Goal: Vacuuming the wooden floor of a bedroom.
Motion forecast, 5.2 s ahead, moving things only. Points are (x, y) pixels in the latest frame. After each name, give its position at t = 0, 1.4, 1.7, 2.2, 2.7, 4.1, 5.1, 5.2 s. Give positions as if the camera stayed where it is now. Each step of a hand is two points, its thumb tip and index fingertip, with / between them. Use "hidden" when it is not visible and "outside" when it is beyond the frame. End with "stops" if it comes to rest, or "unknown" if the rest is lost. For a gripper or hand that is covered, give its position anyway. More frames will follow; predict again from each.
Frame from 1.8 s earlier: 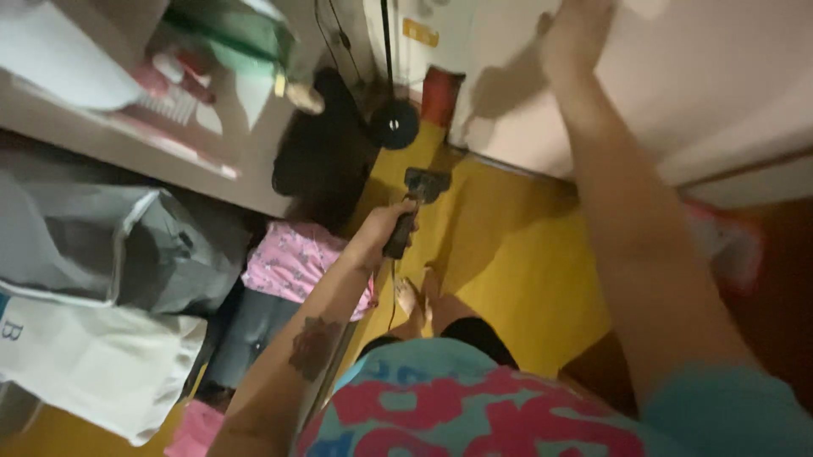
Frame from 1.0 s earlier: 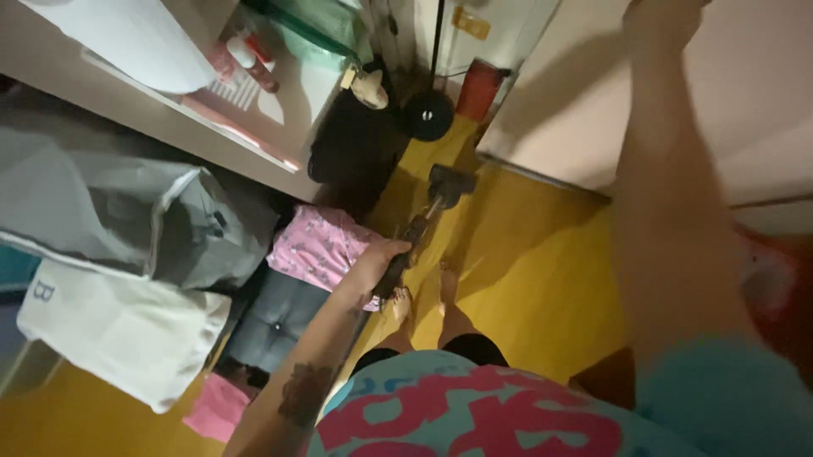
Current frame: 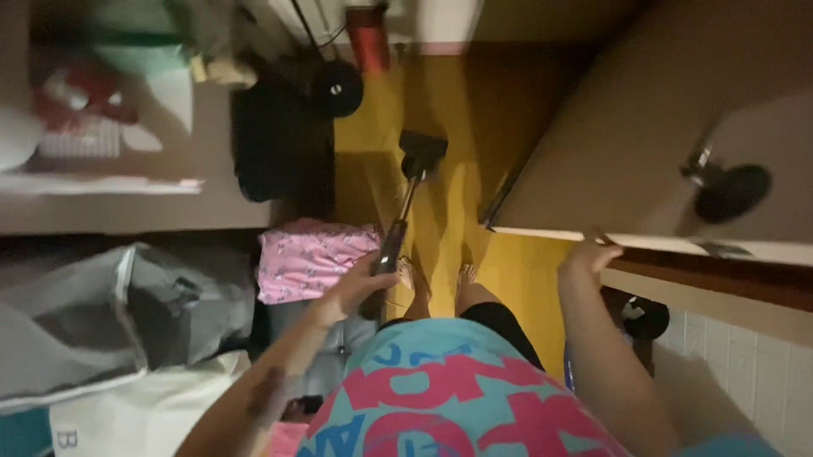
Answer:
black stick vacuum cleaner: (409, 197) (561, 169) (561, 124) (614, 164) (621, 153) (463, 122) (373, 51) (372, 42)
grey vacuum power cord: (396, 302) (443, 179) (479, 191) (485, 190) (480, 217) (380, 188) (286, 188) (301, 187)
beige door with lever handle: (661, 140) (783, 177) stops
flat black board: (280, 146) (280, 146) (280, 146) (280, 146) (280, 146) (280, 146) (286, 134) (298, 133)
left hand: (397, 282)/(402, 262) (432, 210)/(436, 196) (462, 216)/(469, 198) (485, 205)/(488, 186) (472, 232)/(474, 221) (376, 219)/(372, 209) (270, 167)/(241, 169) (286, 169)/(261, 163)
right hand: (567, 265)/(591, 240) (589, 232)/(582, 234) (580, 179)/(578, 171) (637, 219)/(628, 211) (642, 204)/(631, 206) (484, 177)/(487, 186) (443, 29)/(448, 25) (439, 20)/(445, 16)

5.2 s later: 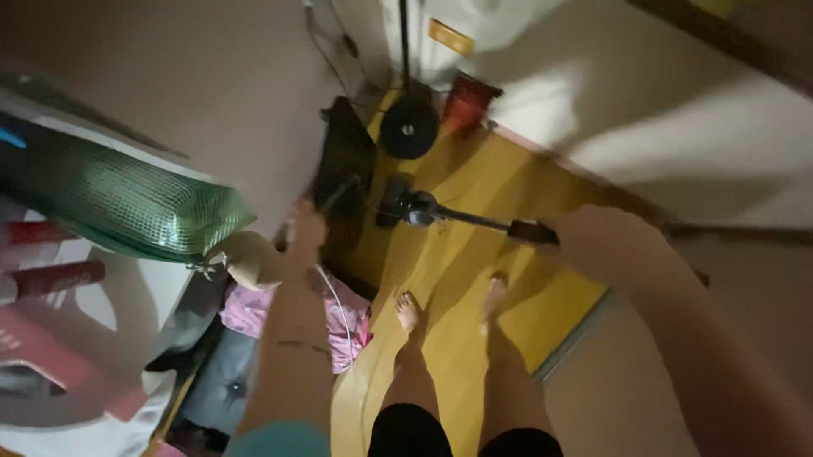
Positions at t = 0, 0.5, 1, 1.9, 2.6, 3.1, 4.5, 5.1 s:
black stick vacuum cleaner: (457, 217) (560, 234) (484, 231) (442, 323) (568, 250) (508, 225) (609, 409) outside
grey vacuum power cord: (318, 241) (377, 254) (419, 415) outside (369, 280) (309, 211) (391, 225) outside
beige door with lever handle: (661, 362) (661, 362) (661, 362) (661, 362) (661, 362) (661, 362) (661, 362) outside
flat black board: (343, 184) (377, 229) (438, 382) (415, 406) (386, 235) (337, 181) (334, 190) (334, 190)
left hand: (312, 216)/(290, 198) (372, 277)/(358, 262) (434, 427)/(412, 413) outside/(401, 449) (366, 282)/(352, 270) (307, 214)/(295, 201) (365, 225)/(377, 231) outside
right hand: (543, 253)/(551, 240) (754, 309)/(727, 285) (575, 276)/(565, 266) (525, 369)/(511, 337) (602, 295)/(582, 301) (497, 312)/(496, 305) outside outside

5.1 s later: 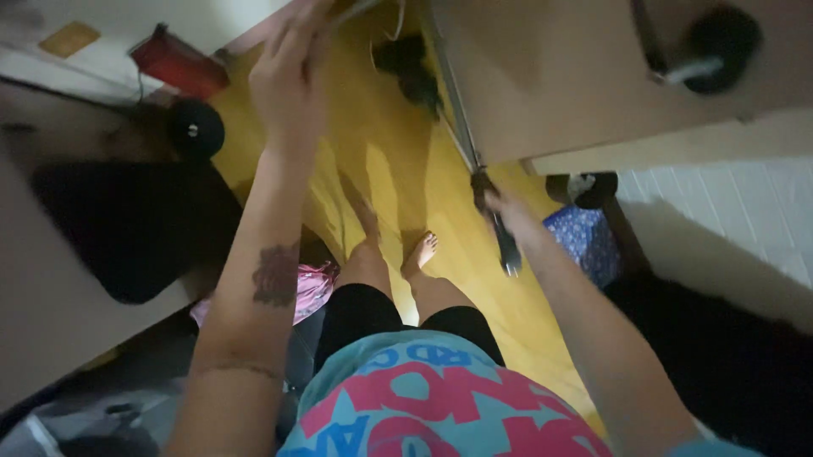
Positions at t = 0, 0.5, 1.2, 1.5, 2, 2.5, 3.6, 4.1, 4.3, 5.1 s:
black stick vacuum cleaner: (451, 133) (524, 334) (579, 358) (540, 301) (489, 94) (486, 11) (486, 392) outside outside outside
grey vacuum power cord: (343, 19) (615, 135) (398, 216) (358, 200) (231, 187) (140, 72) (487, 182) (574, 343) (611, 398) outside
beige door with lever handle: (597, 70) (539, 122) outside (290, 7) outside outside outside hidden hidden hidden
left hand: (322, 46)/(319, 12) (608, 115)/(617, 52) (362, 138)/(352, 92) (334, 181)/(334, 179) (192, 150)/(179, 147) outside (458, 180)/(470, 182) (570, 337)/(566, 339) (610, 386)/(605, 387) outside
right hand: (486, 194)/(482, 194) (554, 429)/(545, 413) (577, 439)/(568, 423) (555, 392)/(552, 373) (483, 150)/(479, 156) (483, 96)/(482, 99) outside outside outside outside

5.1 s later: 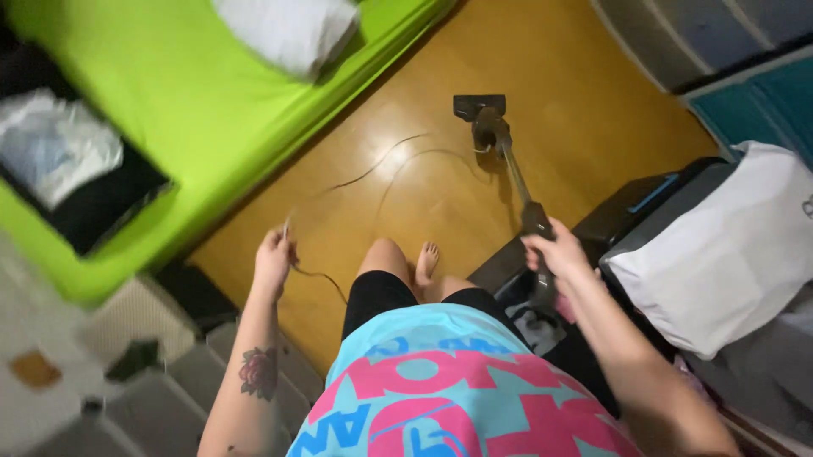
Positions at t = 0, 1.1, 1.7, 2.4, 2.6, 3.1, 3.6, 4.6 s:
black stick vacuum cleaner: (512, 171) outside outside outside outside outside outside outside
grey vacuum power cord: (290, 228) outside outside outside outside outside outside outside
left hand: (291, 236)/(294, 234) outside outside outside outside outside outside outside
right hand: (526, 239)/(531, 223) outside outside outside outside outside outside outside

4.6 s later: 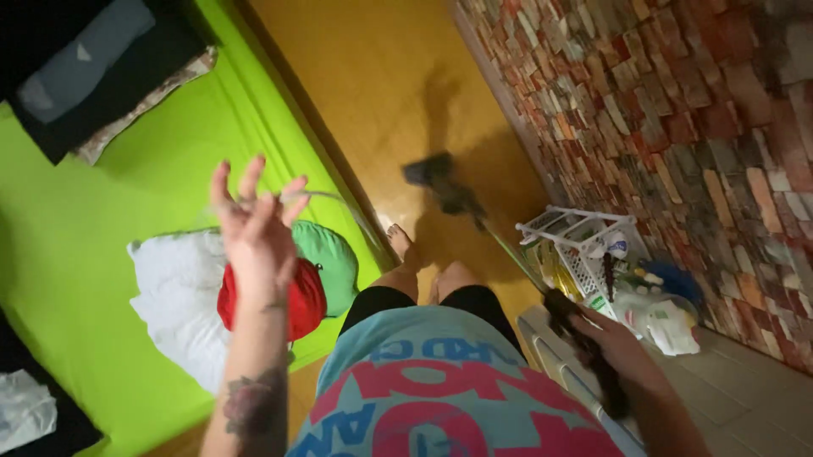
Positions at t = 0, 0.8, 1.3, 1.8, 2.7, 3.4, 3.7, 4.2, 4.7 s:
black stick vacuum cleaner: (502, 244) (528, 70) (472, 2) (427, 52) outside outside outside outside outside
grey vacuum power cord: (292, 197) (351, 94) (323, 72) outside outside outside outside outside outside
left hand: (273, 196)/(238, 166) (361, 104)/(384, 81) (324, 89)/(331, 56) outside outside outside outside outside outside
right hand: (573, 314)/(567, 306) (603, 109)/(595, 114) (521, 44)/(524, 71) (510, 90)/(509, 87) outside outside outside outside outside

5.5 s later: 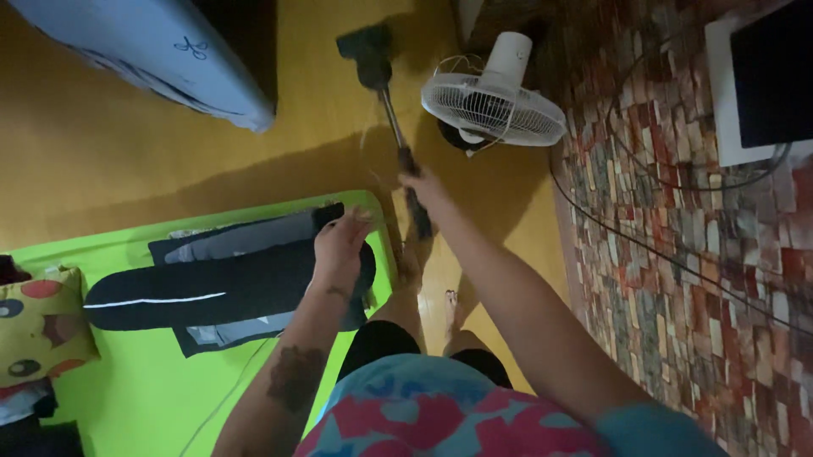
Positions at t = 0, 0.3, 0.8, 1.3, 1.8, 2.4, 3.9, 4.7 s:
black stick vacuum cleaner: (390, 117) (419, 149) (574, 327) (600, 263) (529, 284) (359, 92) (365, 152) (459, 151)
grey vacuum power cord: (362, 203) (312, 191) (459, 269) (401, 242) (404, 254) (349, 155) (350, 212) (375, 266)
white standing fan with black base: (493, 108) (493, 108) (493, 108) (493, 108) (493, 108) (493, 108) (495, 177) (507, 273)
left hand: (345, 213)/(353, 210) (326, 183)/(345, 168) (441, 232)/(448, 214) (438, 239)/(444, 222) (423, 240)/(457, 232) (389, 144)/(405, 168) (355, 263)/(349, 257) (420, 220)/(411, 233)
right hand: (402, 178)/(406, 180) (449, 224)/(451, 215) (638, 428)/(630, 407) (650, 345)/(639, 342) (587, 351)/(575, 328) (395, 154)/(393, 152) (507, 176)/(518, 180) (518, 265)/(527, 271)

